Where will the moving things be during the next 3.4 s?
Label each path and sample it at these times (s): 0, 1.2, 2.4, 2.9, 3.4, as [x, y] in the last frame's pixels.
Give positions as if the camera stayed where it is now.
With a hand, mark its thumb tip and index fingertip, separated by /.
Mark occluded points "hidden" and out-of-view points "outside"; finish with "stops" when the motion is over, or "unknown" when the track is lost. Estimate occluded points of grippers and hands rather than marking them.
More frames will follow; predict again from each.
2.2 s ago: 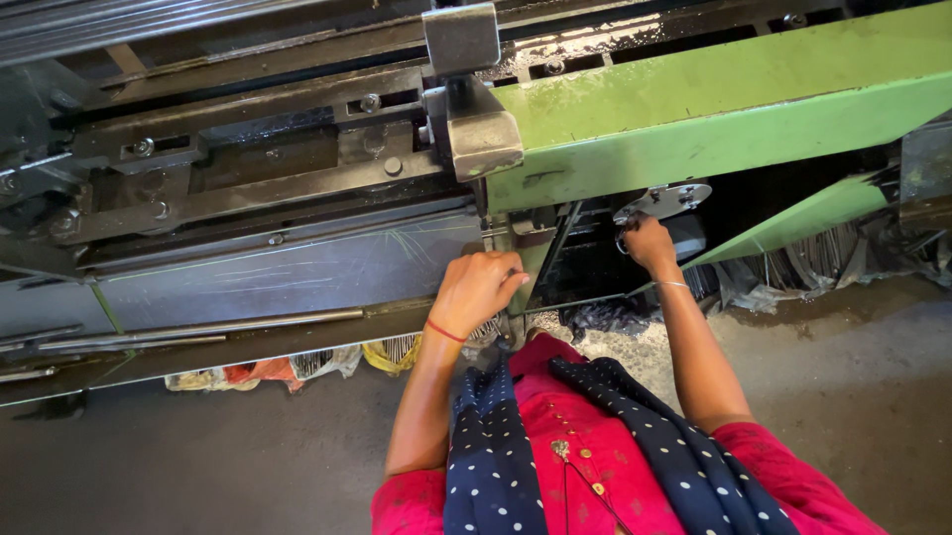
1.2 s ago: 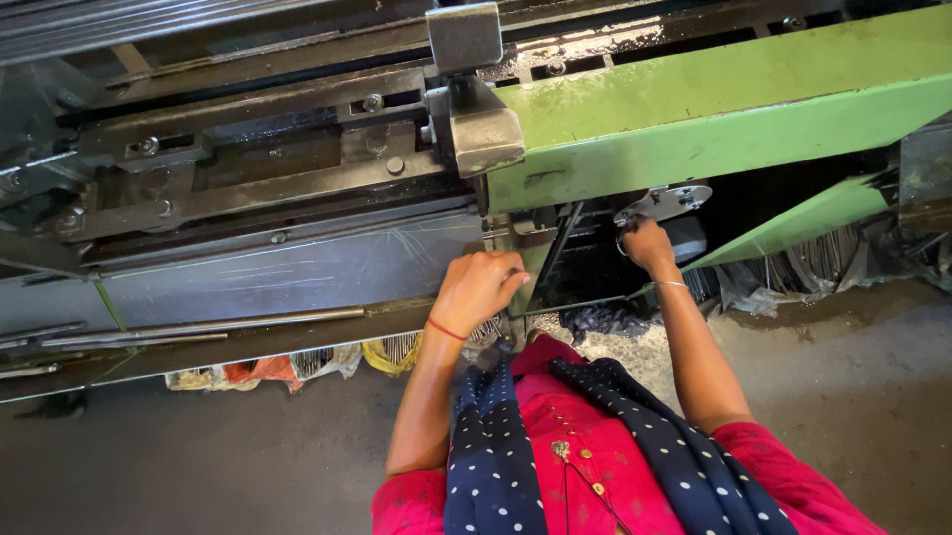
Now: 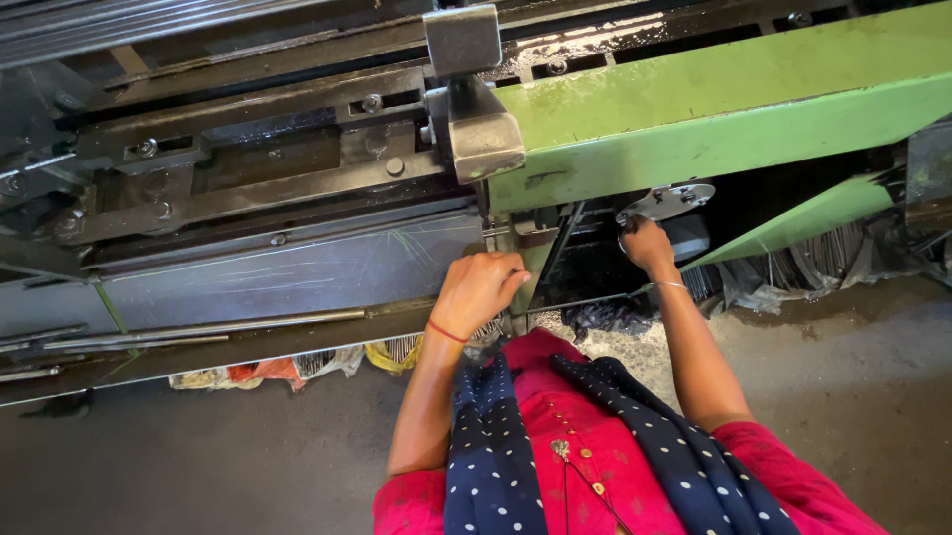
left hand: [526, 274]/[516, 275] [516, 263]/[517, 260] [501, 274]/[499, 281] [502, 271]/[501, 278] [495, 263]/[497, 262]

